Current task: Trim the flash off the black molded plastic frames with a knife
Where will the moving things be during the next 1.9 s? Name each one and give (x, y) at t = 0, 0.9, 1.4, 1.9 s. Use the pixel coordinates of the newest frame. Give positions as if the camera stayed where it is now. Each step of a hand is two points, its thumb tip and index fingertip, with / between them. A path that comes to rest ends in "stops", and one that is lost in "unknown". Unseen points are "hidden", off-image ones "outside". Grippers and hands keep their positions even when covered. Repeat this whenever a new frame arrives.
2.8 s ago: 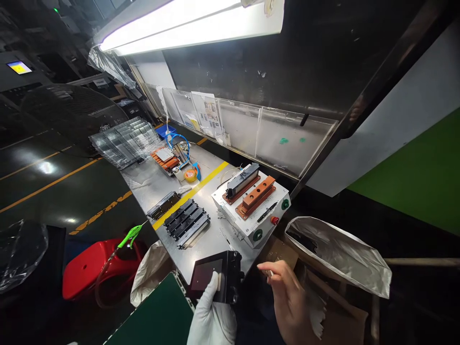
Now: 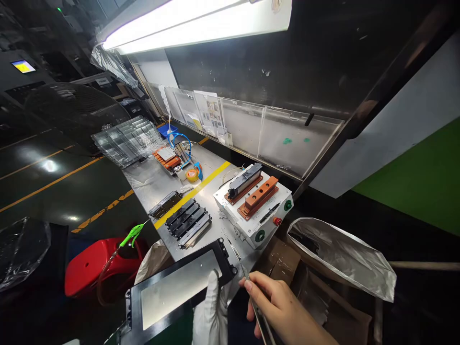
metal utility knife: (256, 307) (253, 312) (251, 272) (305, 275)
left hand: (217, 278)/(218, 274) (221, 274)/(229, 274) (222, 281)/(221, 272) unknown
right hand: (244, 280)/(244, 299) (239, 284)/(243, 306) (251, 280)/(251, 275) (245, 282)/(254, 282)

